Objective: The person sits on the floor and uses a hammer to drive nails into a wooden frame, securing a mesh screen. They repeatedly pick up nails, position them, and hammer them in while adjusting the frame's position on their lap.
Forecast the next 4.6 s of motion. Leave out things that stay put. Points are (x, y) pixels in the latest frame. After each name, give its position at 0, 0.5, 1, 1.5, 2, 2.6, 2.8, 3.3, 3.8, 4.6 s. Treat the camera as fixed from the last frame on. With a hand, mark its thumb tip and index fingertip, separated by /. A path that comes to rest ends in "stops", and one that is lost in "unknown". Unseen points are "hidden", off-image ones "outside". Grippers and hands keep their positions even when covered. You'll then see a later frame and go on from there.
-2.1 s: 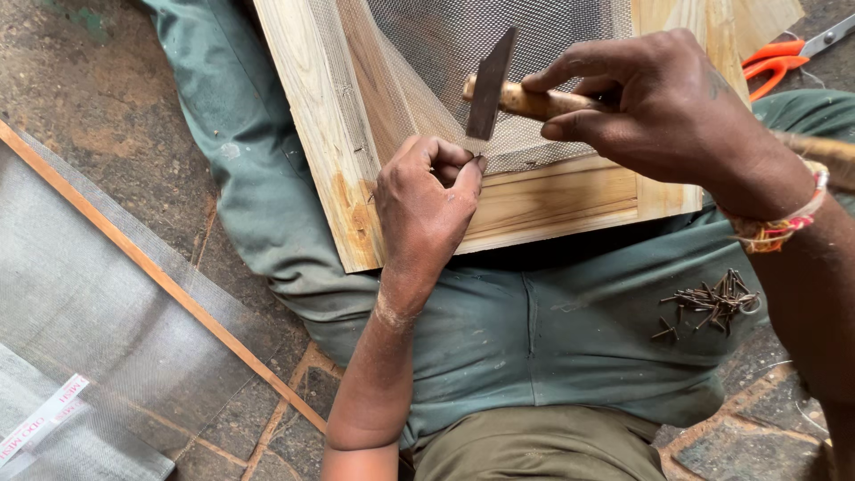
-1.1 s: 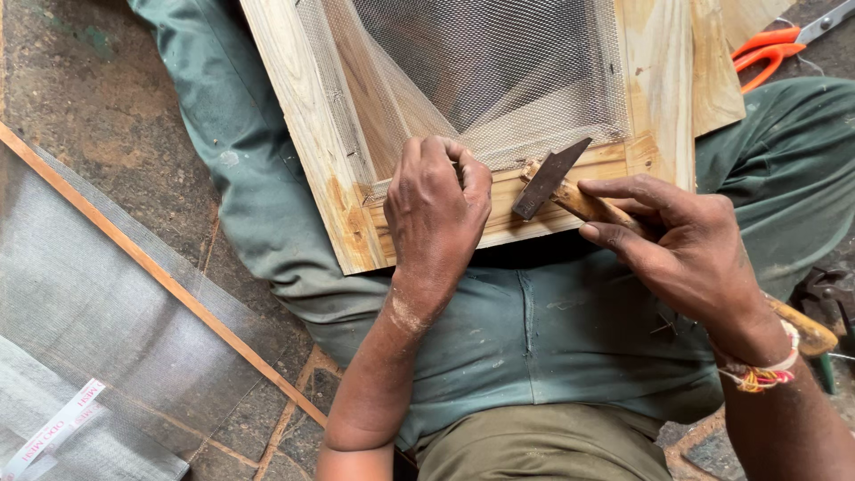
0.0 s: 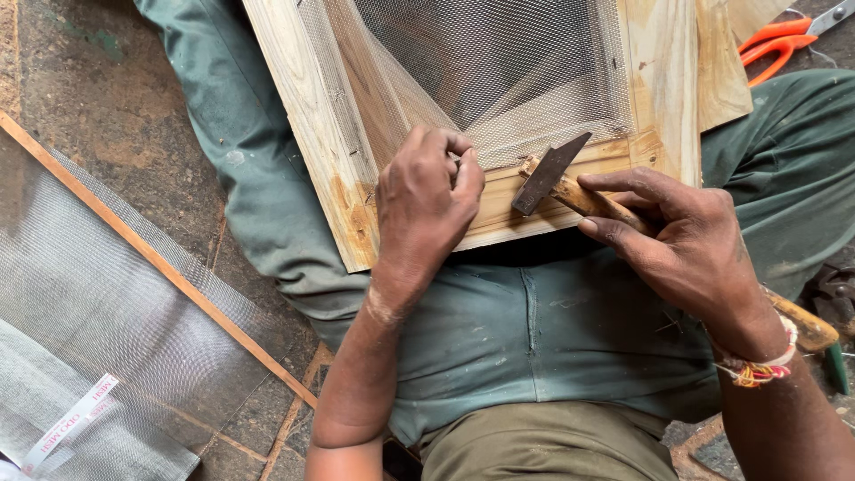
hammer with wooden handle: (601, 207) (598, 207) (596, 206) (561, 196) (528, 185) (551, 204) (557, 231) (529, 258) (499, 197) (508, 192)
wooden frame with mesh screen: (476, 64) (476, 64) (476, 64) (476, 64) (476, 64) (476, 64) (476, 64) (476, 64) (464, 49) (457, 46)
left hand: (465, 157)/(460, 157) (474, 163)/(462, 161) (469, 165)/(459, 161) (468, 167)/(459, 161) (470, 164)/(458, 159) (472, 172)/(462, 163) (487, 196)/(482, 158) (442, 209)/(418, 162) (344, 156)/(285, 126) (346, 155)/(292, 125)
right hand: (592, 225)/(590, 180) (588, 225)/(588, 179) (587, 222)/(589, 176) (562, 203)/(570, 158) (527, 181)/(516, 159) (550, 206)/(563, 167) (549, 233)/(560, 192) (575, 313)/(567, 238) (550, 265)/(547, 199) (567, 255)/(563, 180)

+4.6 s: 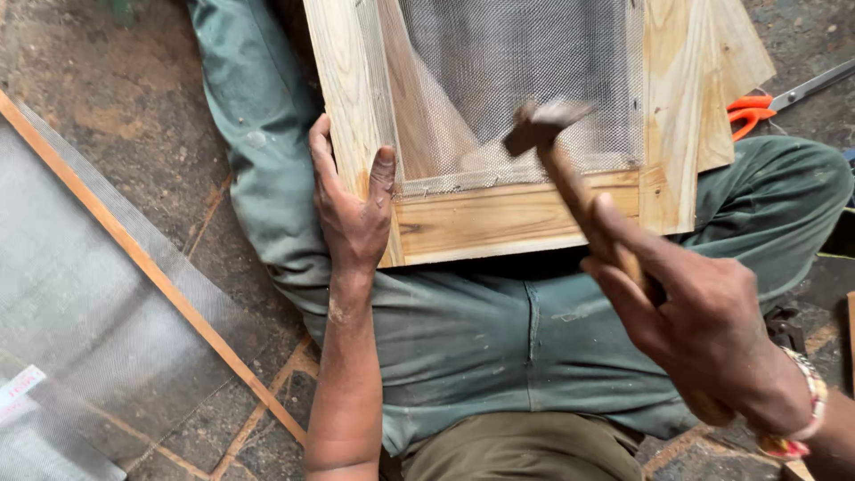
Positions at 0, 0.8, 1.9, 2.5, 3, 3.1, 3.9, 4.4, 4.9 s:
hammer with wooden handle: (577, 200) (565, 211) (561, 322) (576, 331) stops
wooden frame with mesh screen: (510, 73) (522, 79) (531, 70) (517, 57) (517, 59) (520, 63) (617, 57) (617, 57) (600, 8)
small metal nail: hidden hidden hidden hidden (717, 308) (720, 306) (629, 307) hidden hidden
left hand: (391, 152)/(330, 115) (397, 150)/(334, 111) (381, 139)/(332, 111) (371, 131)/(322, 105) (366, 132)/(350, 99) (365, 132)/(358, 99) (611, 327)/(619, 305) (528, 263)/(535, 246) (383, 203)/(374, 195)
right hand: (595, 272)/(608, 202) (598, 292)/(599, 213) (569, 359)/(566, 302) (672, 322)/(695, 314) (739, 318)/(726, 309) (747, 317)/(729, 307) (637, 317)/(629, 308) (643, 296)/(652, 272) (644, 272)/(707, 226)

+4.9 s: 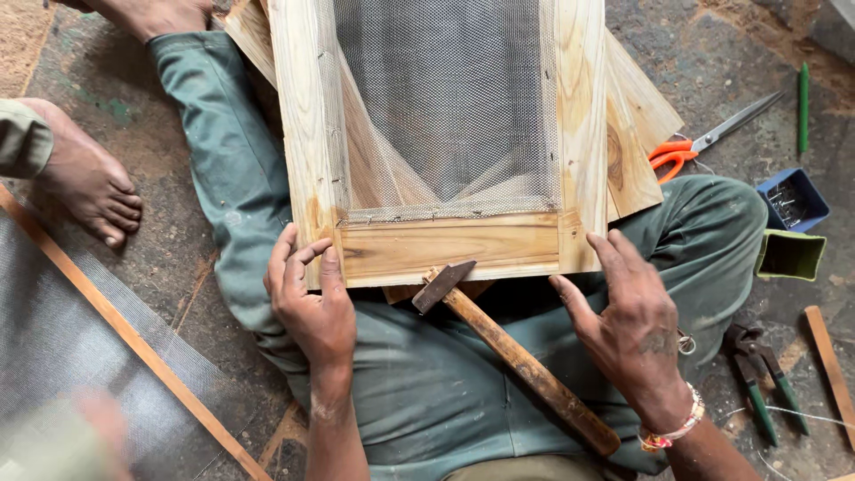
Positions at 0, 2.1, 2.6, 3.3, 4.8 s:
hammer with wooden handle: (513, 355) (571, 260) (597, 230) (554, 276) (525, 345)
wooden frame with mesh screen: (444, 87) (421, 47) (410, 50) (473, 49) (447, 136)
left hand: (330, 250)/(322, 245) (193, 16)/(172, 9) (306, 221)/(305, 221) (287, 91)/(283, 92) (428, 220)/(425, 220)
right hand: (559, 282)/(595, 235) (589, 198)/(564, 175) (618, 170)/(612, 176) (565, 215)/(558, 199) (507, 351)/(521, 324)

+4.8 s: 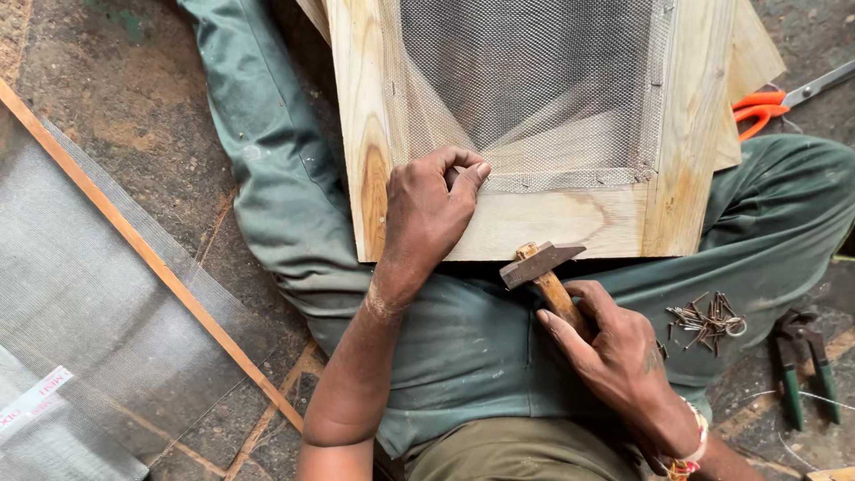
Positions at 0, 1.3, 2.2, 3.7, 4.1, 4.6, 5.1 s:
hammer with wooden handle: (568, 313) (568, 315) (603, 134) (679, 226) (593, 215) (585, 204) (593, 207)
left hand: (483, 164)/(478, 164) (486, 169)/(485, 163) (492, 174)/(476, 142) (498, 169)/(489, 163) stops
right hand: (548, 317)/(566, 290) (543, 316)/(562, 291) (572, 152)/(574, 106) (646, 231)/(664, 178) (561, 209)/(562, 169) (570, 200)/(548, 157) (575, 209)/(550, 169)

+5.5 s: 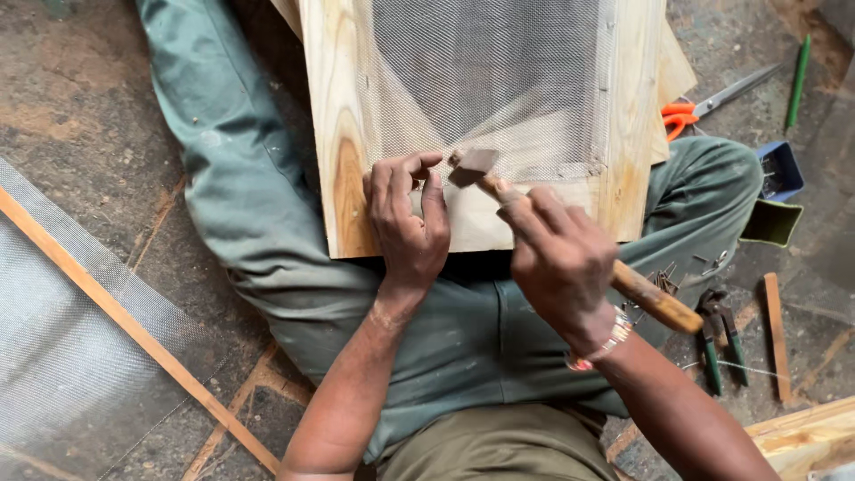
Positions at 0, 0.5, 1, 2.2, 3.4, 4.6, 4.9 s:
hammer with wooden handle: (541, 220) (551, 219) (575, 227) (569, 215) hidden hidden hidden
wooden frame with mesh screen: (484, 67) (484, 67) (484, 67) (484, 67) (495, 11) (519, 15) (523, 13)
left hand: (436, 174)/(435, 158) (428, 178)/(427, 163) (436, 175)/(436, 158) (438, 159)/(437, 140) (317, 142)/(299, 126) (338, 134)/(322, 125) (339, 131)/(322, 124)
right hand: (519, 208)/(513, 182) (532, 216)/(527, 190) (531, 214)/(537, 181) (541, 194)/(522, 172) (506, 342)/(490, 308) (458, 66)/outside (452, 64)/outside

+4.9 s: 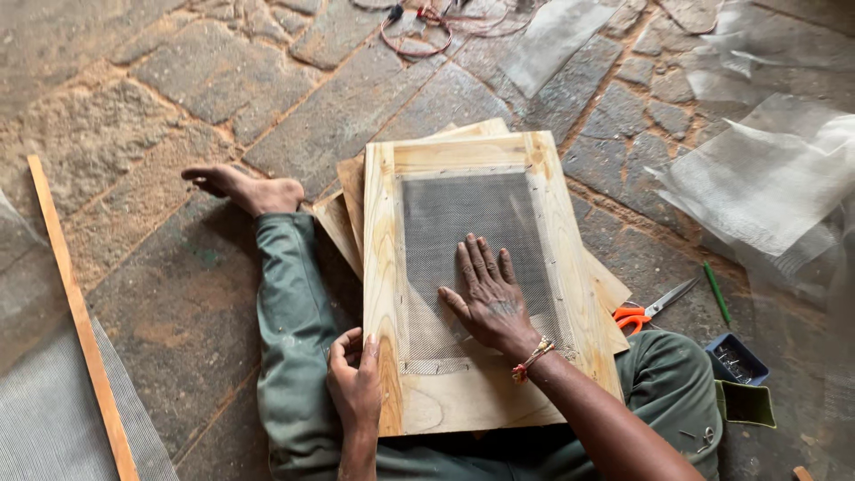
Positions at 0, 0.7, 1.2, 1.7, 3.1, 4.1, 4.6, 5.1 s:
wooden frame with mesh screen: (478, 267) (477, 267) (472, 256) (466, 248) (446, 232) (440, 239) stops
left hand: (372, 337)/(360, 334) (368, 332)/(358, 329) (363, 327)/(354, 323) (361, 323)/(351, 317) (322, 256)/(272, 234) (302, 340)/(282, 337) unknown
right hand: (443, 293)/(465, 243) outside/(637, 475) (563, 276)/(563, 255) (563, 302)/(588, 274) (557, 371)/(558, 314) (706, 418)/(706, 389) outside/(654, 444) (678, 470)/(676, 457)

